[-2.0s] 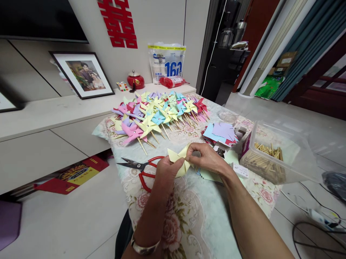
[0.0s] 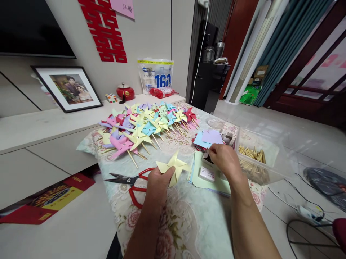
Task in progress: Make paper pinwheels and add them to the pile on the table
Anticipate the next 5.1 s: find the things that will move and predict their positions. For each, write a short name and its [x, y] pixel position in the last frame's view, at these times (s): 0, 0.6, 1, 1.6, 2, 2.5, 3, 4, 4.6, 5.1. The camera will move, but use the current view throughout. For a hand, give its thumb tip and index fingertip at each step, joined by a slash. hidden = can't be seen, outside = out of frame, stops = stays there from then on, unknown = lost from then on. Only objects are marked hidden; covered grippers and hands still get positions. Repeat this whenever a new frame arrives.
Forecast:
right hand: [211, 150]/[210, 154] [214, 157]/[211, 159] [212, 158]/[208, 159] [212, 157]/[209, 159] [210, 157]/[208, 158] [211, 157]/[208, 159] [209, 157]/[207, 159] [208, 157]/[206, 159] [209, 154]/[208, 157] [191, 156]/[191, 160]

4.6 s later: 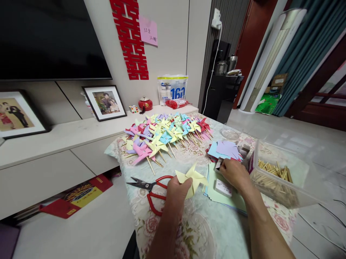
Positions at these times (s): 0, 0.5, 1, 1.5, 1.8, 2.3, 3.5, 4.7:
yellow paper pinwheel: [191, 178] [188, 173] [187, 172] [188, 172] [188, 172] [186, 171] [185, 173] [185, 175]
left hand: [193, 178]/[192, 176] [191, 174]/[192, 169] [189, 172]/[187, 163] [189, 173]/[187, 164] [190, 173]/[189, 165] [187, 173]/[185, 170] [190, 172]/[188, 170] [190, 175]/[188, 173]
right hand: [224, 166]/[223, 169] [207, 167]/[207, 171] [200, 174]/[198, 173] [199, 175]/[198, 174] [196, 176]/[194, 175] [195, 173]/[193, 174] [192, 173]/[193, 177] [192, 172]/[193, 177]

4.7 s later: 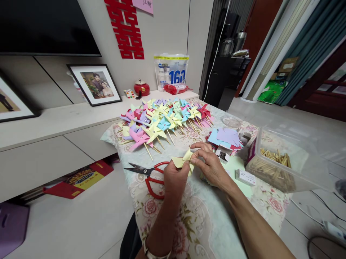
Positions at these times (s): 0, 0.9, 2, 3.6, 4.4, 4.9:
yellow paper pinwheel: [184, 161] [187, 161] [188, 163] [191, 164] stops
thin wooden stick: hidden hidden hidden hidden [271, 130] [191, 169]
left hand: [189, 161]/[187, 160] [191, 162]/[188, 159] [192, 161]/[188, 158] [195, 162]/[192, 159] [194, 160]/[193, 158] [194, 166]/[193, 163]
right hand: [191, 158]/[193, 163] [190, 161]/[192, 144] [191, 159]/[190, 148] [273, 154]/[274, 158] [273, 132]/[269, 136] [189, 158]/[191, 156]

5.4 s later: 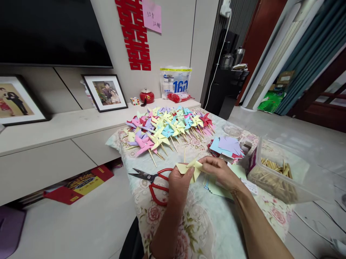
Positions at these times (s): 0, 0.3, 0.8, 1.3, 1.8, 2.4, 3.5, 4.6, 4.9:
yellow paper pinwheel: [191, 168] [194, 169] [204, 168] [201, 200] [199, 230] [211, 211] [210, 216] [221, 204] [230, 194]
thin wooden stick: [185, 164] [186, 163] [188, 178] [192, 169] [187, 177] [189, 186] [194, 177] [186, 177] [189, 181]
left hand: [194, 167]/[190, 166] [196, 169]/[193, 169] [183, 161]/[191, 162] [182, 162]/[193, 163] [186, 162]/[187, 159] [190, 164]/[190, 161] [201, 171]/[194, 166] [180, 162]/[169, 153] [198, 186]/[213, 182]
right hand: [201, 165]/[197, 167] [197, 170]/[199, 171] [206, 167]/[206, 168] [205, 197]/[201, 195] [203, 229]/[199, 225] [213, 211]/[209, 208] [216, 213]/[209, 208] [226, 204]/[217, 202] [232, 194]/[227, 191]

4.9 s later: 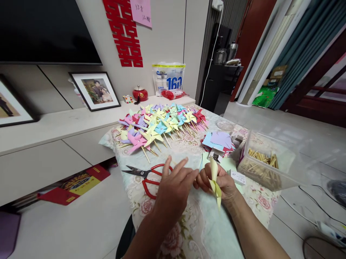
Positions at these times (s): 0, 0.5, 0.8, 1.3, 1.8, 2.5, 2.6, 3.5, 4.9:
yellow paper pinwheel: [215, 183] [225, 173] [220, 176] [214, 184] [212, 186] [209, 188] [209, 188] [207, 192] [202, 167]
thin wooden stick: [178, 174] [183, 180] [185, 181] [184, 188] [182, 196] [183, 196] [182, 196] [183, 196] [185, 187]
left hand: [187, 179]/[201, 174] [186, 177]/[186, 164] [189, 179]/[187, 165] [189, 178]/[187, 165] [189, 178]/[186, 167] [189, 176]/[184, 164] [187, 173]/[185, 163] [187, 169]/[190, 169] [193, 166]/[198, 166]
right hand: [216, 183]/[213, 181] [224, 168]/[222, 173] [221, 176]/[218, 176] [214, 182]/[211, 181] [213, 187]/[210, 185] [211, 188]/[208, 187] [210, 188]/[207, 187] [210, 190]/[205, 191] [203, 166]/[207, 170]

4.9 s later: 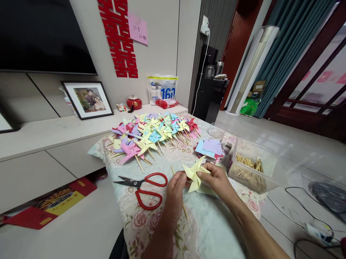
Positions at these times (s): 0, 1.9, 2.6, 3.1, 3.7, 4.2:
yellow paper pinwheel: [195, 173] [191, 179] [190, 178] [192, 183] [177, 172] [193, 171]
thin wooden stick: [180, 194] [166, 175] stops
thin wooden stick: hidden hidden [241, 160] [203, 176] [190, 179] [178, 182]
left hand: [187, 172]/[192, 173] [194, 177]/[194, 172] [194, 176]/[194, 172] [193, 183]/[190, 180] [181, 171]/[177, 169] [173, 168]/[180, 167]
right hand: [197, 173]/[201, 176] [243, 160]/[243, 160] [246, 160]/[244, 161] [199, 163]/[200, 162] [185, 167]/[182, 169] [195, 169]/[192, 166]

